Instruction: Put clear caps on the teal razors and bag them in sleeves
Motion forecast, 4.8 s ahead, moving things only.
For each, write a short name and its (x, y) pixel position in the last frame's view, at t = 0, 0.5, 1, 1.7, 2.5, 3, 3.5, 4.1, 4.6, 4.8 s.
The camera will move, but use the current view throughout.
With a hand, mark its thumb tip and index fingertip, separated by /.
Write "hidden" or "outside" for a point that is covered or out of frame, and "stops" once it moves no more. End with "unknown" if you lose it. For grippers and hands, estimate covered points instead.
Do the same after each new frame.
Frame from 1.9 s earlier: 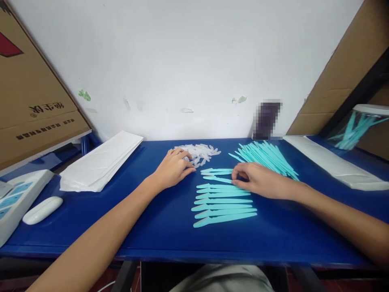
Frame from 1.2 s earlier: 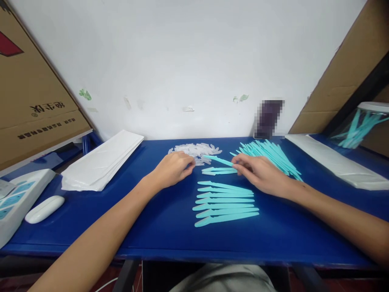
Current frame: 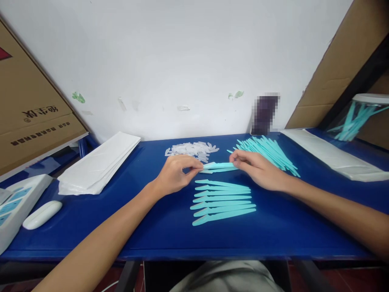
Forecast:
teal razor: (222, 184) (222, 184) (222, 183) (224, 161) (225, 165) (224, 167) hidden hidden hidden hidden
teal razor: (223, 188) (223, 188) (223, 188) (223, 188) (223, 188) (223, 188) (222, 188) (226, 167) (224, 160) (224, 160)
clear razor cap: hidden hidden (195, 168) (192, 150) (207, 164) (206, 168) hidden hidden hidden hidden
clear razor cap: hidden hidden hidden hidden hidden hidden (192, 164) (196, 160) (202, 160) (203, 161)
left hand: (200, 168)/(203, 170) (193, 166)/(196, 160) (192, 168)/(195, 168) (194, 150)/(191, 151) (203, 163)/(204, 164) (193, 165)/(195, 160) (188, 166)/(194, 165) (194, 163)/(196, 161) (196, 162)/(201, 160) (198, 163)/(202, 162)
right hand: (233, 161)/(234, 167) (230, 172)/(230, 173) (230, 182)/(231, 185) (233, 167)/(236, 169) (232, 165)/(232, 168) (232, 170)/(231, 173) (231, 191)/(230, 189) (232, 168)/(234, 171) (234, 162)/(235, 164) (234, 162)/(234, 163)

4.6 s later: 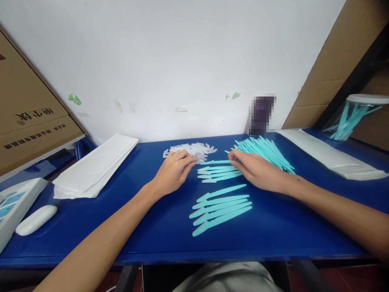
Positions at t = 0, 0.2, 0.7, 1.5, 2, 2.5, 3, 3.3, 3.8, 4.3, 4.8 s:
teal razor: (222, 191) (222, 191) (222, 191) (222, 191) (222, 191) (224, 190) (220, 165) (220, 165) (221, 165) (218, 166) hidden
clear razor cap: (200, 161) (201, 162) (201, 161) (206, 165) (204, 170) hidden hidden hidden hidden hidden hidden
clear razor cap: hidden hidden hidden hidden hidden (196, 173) (193, 173) (195, 165) (202, 165) (206, 167) hidden
left hand: (194, 163)/(199, 162) (195, 164)/(200, 163) (194, 163)/(200, 162) (202, 167)/(206, 165) (179, 162)/(184, 159) (192, 172)/(192, 175) (188, 171)/(190, 175) (192, 167)/(191, 168) (199, 168)/(199, 165) (205, 177)/(204, 172) (179, 163)/(179, 165)
right hand: (231, 163)/(232, 165) (232, 163)/(232, 164) (233, 161)/(234, 164) (229, 164)/(230, 166) (229, 174)/(227, 173) (232, 188)/(235, 189) (231, 169)/(234, 172) (231, 167)/(231, 169) (231, 163)/(232, 168) (227, 172)/(227, 175) (228, 192)/(227, 192)

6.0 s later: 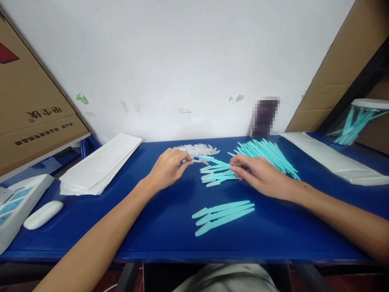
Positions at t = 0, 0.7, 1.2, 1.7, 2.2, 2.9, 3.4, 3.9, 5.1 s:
teal razor: (222, 207) (222, 207) (222, 207) (222, 207) (222, 207) (224, 165) (223, 161) (224, 167) hidden
teal razor: (226, 213) (226, 213) (226, 213) (226, 213) (226, 213) (226, 213) (226, 213) (226, 213) (221, 197)
clear razor cap: (195, 161) (201, 161) (206, 167) (205, 168) hidden hidden hidden hidden hidden
clear razor cap: hidden hidden hidden hidden (194, 164) (193, 152) (197, 153) (208, 166) hidden
left hand: (191, 162)/(190, 164) (196, 164)/(198, 161) (201, 170)/(204, 163) (186, 167)/(192, 167) (186, 169)/(195, 165) (194, 154)/(192, 154) (196, 156)/(193, 155) (204, 171)/(208, 169) (189, 172)/(190, 174)
right hand: (232, 168)/(233, 171) (233, 164)/(234, 169) (233, 166)/(231, 169) (233, 168)/(232, 171) (231, 206)/(225, 203) (233, 173)/(232, 176) (234, 163)/(232, 166) (234, 165)/(232, 170) (229, 198)/(235, 200)

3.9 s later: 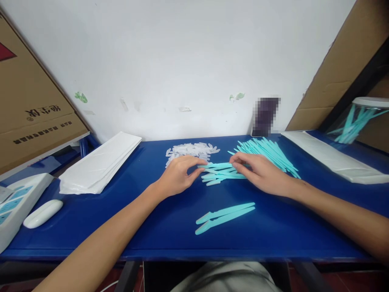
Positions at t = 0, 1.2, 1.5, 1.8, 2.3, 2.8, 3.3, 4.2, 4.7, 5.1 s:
teal razor: (226, 211) (221, 196) (223, 166) (223, 168) (225, 167) (227, 166) (227, 165) (227, 167) (224, 167) (224, 169)
clear razor cap: hidden (191, 170) (194, 172) (196, 169) (200, 161) (203, 163) (204, 163) (206, 164) (210, 167) (206, 167)
left hand: (204, 170)/(208, 168) (189, 171)/(190, 172) (190, 173)/(191, 173) (192, 168)/(194, 169) (194, 161)/(195, 164) (195, 163)/(196, 166) (197, 164)/(198, 167) (201, 166)/(200, 168) (208, 173)/(211, 172) (194, 173)/(193, 172)
right hand: (234, 164)/(232, 168) (229, 197)/(235, 199) (230, 173)/(233, 177) (231, 170)/(232, 175) (232, 166)/(230, 170) (232, 166)/(230, 170) (233, 165)/(231, 169) (238, 165)/(236, 170) (232, 169)/(232, 177) (231, 172)/(230, 174)

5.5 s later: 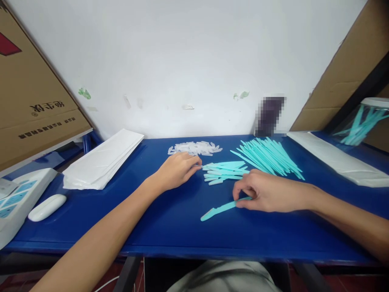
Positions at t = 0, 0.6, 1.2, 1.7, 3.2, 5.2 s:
teal razor: (228, 206) (225, 172) (227, 158) (226, 159) hidden hidden
clear razor cap: (201, 166) (194, 154) (201, 155) (204, 157) hidden hidden
bunch of capped teal razors: hidden hidden (225, 171) (225, 171) (215, 174) (217, 162)
white translucent sleeve: (104, 157) (104, 157) (104, 157) (104, 157) (104, 157) (84, 112)
left hand: (198, 167)/(199, 167) (195, 155)/(193, 156) (197, 154)/(200, 156) (199, 156)/(203, 159) (211, 181)/(216, 172) (79, 97)/(83, 93)
right hand: (236, 206)/(237, 204) (234, 177)/(236, 180) (239, 163)/(238, 163) (240, 160)/(242, 163) (222, 177)/(220, 174) (205, 172)/(224, 174)

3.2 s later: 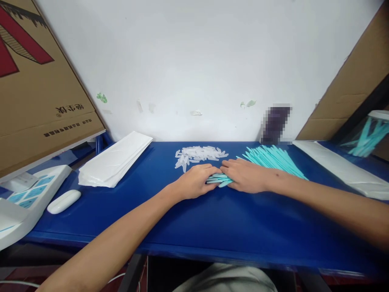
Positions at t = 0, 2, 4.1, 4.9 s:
bunch of capped teal razors: (221, 178) (225, 166) outside hidden
white translucent sleeve: (117, 158) (107, 116) (361, 173) (344, 163)
left hand: (218, 185)/(223, 176) (105, 102)/(106, 98) (283, 178)/(344, 171) (189, 133)/(196, 136)
right hand: (228, 181)/(226, 179) (214, 175)/(232, 178) unknown

